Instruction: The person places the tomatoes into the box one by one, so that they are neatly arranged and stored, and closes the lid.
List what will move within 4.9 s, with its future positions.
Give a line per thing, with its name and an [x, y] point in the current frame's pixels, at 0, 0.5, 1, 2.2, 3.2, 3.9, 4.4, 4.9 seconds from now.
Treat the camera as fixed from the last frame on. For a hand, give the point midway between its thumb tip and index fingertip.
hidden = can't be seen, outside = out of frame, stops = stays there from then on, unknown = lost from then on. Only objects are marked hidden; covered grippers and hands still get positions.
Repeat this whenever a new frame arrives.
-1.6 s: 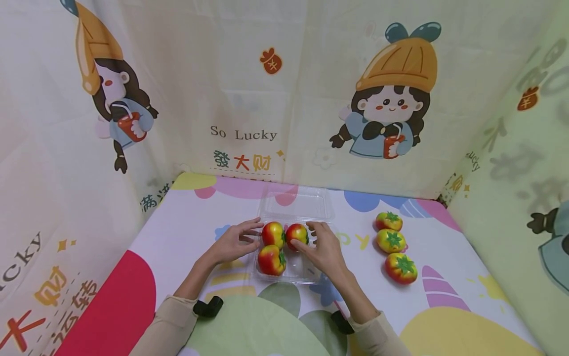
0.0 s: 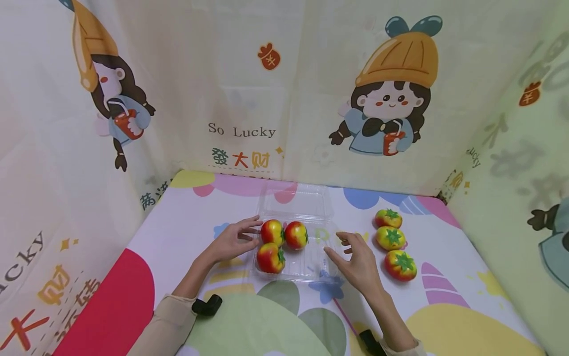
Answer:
right hand: [331, 246] [342, 250] [355, 250] [382, 254] [396, 260] [408, 264] stops

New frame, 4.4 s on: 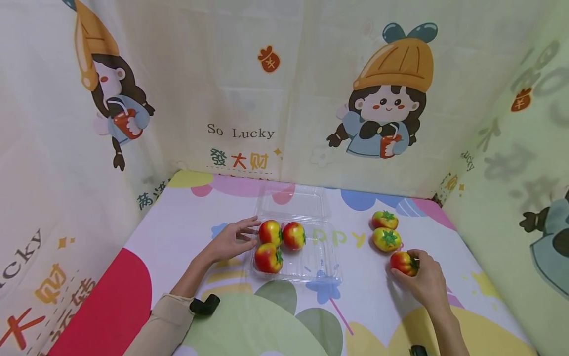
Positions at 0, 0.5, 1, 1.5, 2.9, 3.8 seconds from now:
red and yellow tomato: [404, 263] [402, 262] [394, 256] [382, 250] [352, 242] [337, 243]
right hand: [404, 266] [403, 264] [395, 257] [384, 251] [353, 244] [337, 245]

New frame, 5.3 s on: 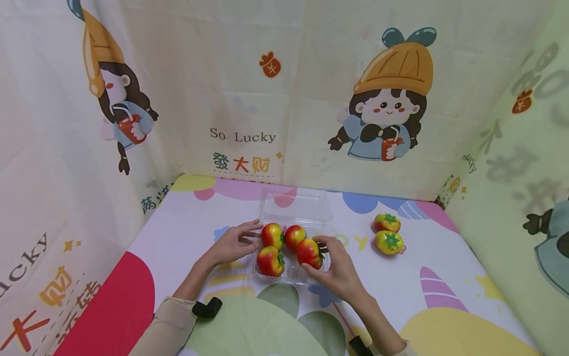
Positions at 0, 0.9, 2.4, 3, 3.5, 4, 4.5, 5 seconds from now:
red and yellow tomato: [309, 254] [298, 261] stops
right hand: [307, 257] [296, 264] [311, 256] [327, 252] [339, 250] [350, 245] [362, 241] [375, 237]

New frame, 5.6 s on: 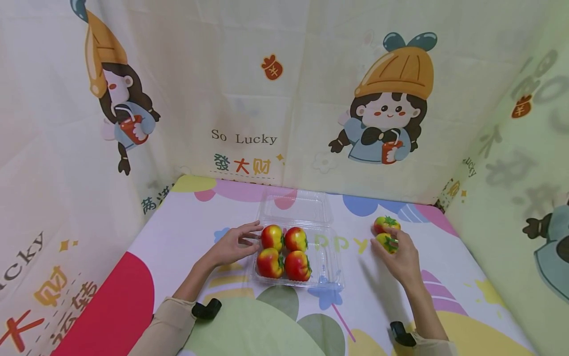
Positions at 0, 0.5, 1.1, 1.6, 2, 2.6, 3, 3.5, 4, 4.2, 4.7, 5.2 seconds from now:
red and yellow tomato: [387, 243] [387, 243] [393, 244] [395, 244] [395, 244] [391, 244] [384, 240] [377, 237] [370, 235] [367, 234] [357, 234] [346, 235]
right hand: [382, 238] [386, 240] [394, 243] [396, 246] [397, 245] [395, 244] [388, 241] [379, 237] [372, 236] [369, 236] [358, 236] [346, 236]

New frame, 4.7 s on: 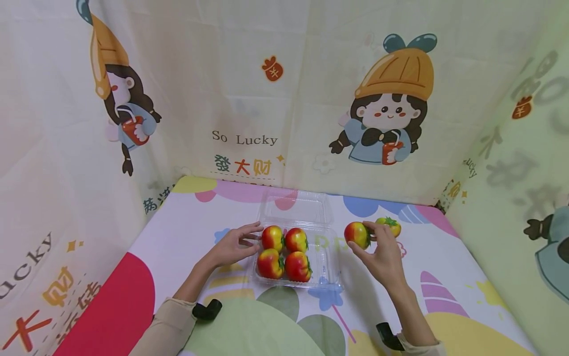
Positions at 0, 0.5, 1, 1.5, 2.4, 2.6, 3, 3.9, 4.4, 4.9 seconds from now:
red and yellow tomato: [357, 235] [346, 236] [333, 236] [325, 239] [320, 241] stops
right hand: [358, 237] [346, 237] [333, 238] [325, 239] [319, 241] [319, 243] [320, 242] [335, 244] [346, 244] [359, 242]

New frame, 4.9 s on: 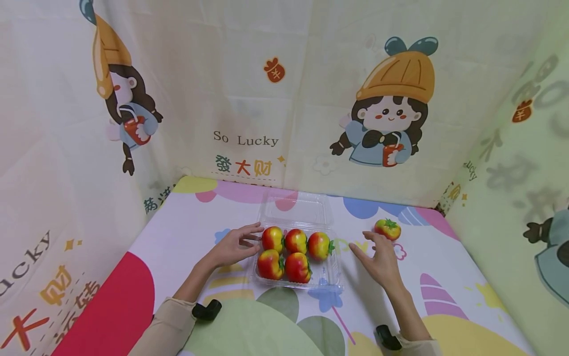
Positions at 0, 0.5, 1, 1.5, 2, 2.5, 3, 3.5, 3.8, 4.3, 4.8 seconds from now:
right hand: [359, 243] [369, 238] [375, 239] [380, 235] [385, 233] [387, 232] [385, 229] [384, 227] [385, 228] [389, 230] [389, 232]

